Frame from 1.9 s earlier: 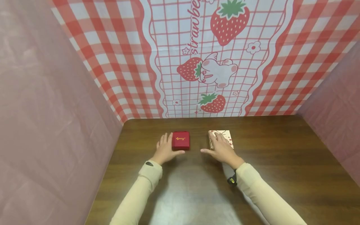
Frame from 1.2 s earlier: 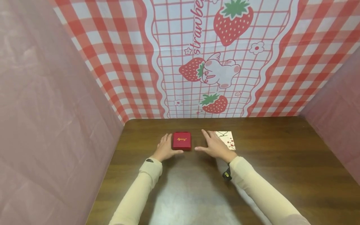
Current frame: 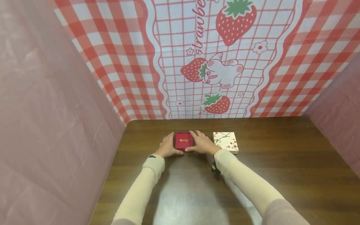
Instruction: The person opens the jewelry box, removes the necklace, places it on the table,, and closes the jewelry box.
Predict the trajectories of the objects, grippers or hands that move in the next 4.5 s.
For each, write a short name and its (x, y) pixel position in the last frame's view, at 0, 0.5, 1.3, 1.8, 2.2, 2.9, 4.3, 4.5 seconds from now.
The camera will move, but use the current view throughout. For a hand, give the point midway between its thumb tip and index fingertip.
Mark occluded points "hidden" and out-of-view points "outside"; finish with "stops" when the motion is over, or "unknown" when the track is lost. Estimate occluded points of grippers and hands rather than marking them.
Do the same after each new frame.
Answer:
right hand: (191, 139) (189, 141) (190, 142) (191, 143) (191, 144) (192, 146) (194, 145) (195, 146)

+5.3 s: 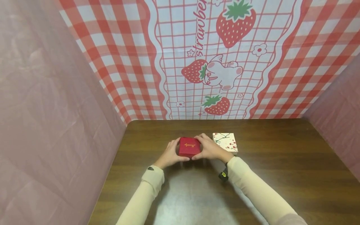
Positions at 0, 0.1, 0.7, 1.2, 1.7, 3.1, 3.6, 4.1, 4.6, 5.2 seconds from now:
red jewelry box lid with gold lettering: (190, 146) (190, 146) (190, 146) (190, 145) (190, 145) (192, 140) (195, 140) (201, 142) (209, 147) (214, 159)
red jewelry box base with black lining: (189, 155) (189, 155) (189, 156) (190, 155) (189, 155) (184, 150) (184, 148) (184, 146) stops
right hand: (196, 148) (196, 148) (196, 149) (196, 148) (196, 148) (198, 144) (200, 143) (206, 145) (214, 150) (219, 161)

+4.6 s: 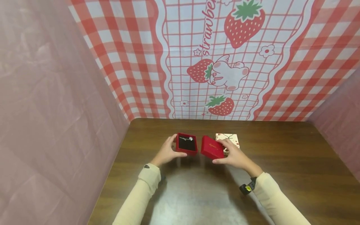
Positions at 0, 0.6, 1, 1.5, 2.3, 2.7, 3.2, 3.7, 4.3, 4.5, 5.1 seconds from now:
red jewelry box lid with gold lettering: (213, 148) (217, 159) (219, 169) (218, 179) (219, 186) stops
right hand: (218, 151) (222, 162) (223, 171) (224, 181) (224, 188) (223, 187) (223, 184) (221, 174) (218, 159) (215, 155) (208, 147)

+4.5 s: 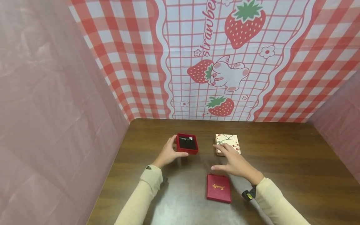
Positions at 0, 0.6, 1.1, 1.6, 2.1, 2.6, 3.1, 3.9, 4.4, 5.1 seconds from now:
right hand: (215, 156) (208, 147) (204, 147) (201, 147) (200, 146) (199, 146) (197, 145) (196, 145) (195, 146) (194, 148)

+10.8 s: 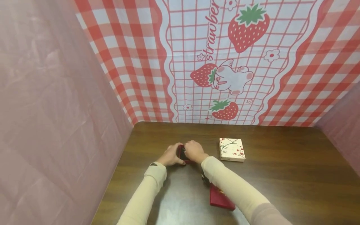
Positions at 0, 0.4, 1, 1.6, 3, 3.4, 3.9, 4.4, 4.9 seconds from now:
silver flower necklace: (184, 151) (185, 149) (185, 147) (185, 147) (184, 148) (184, 147) (185, 146) (185, 145) (185, 143)
left hand: (187, 154) (187, 153) (187, 153) (187, 149) (187, 149) (187, 148) (187, 148) stops

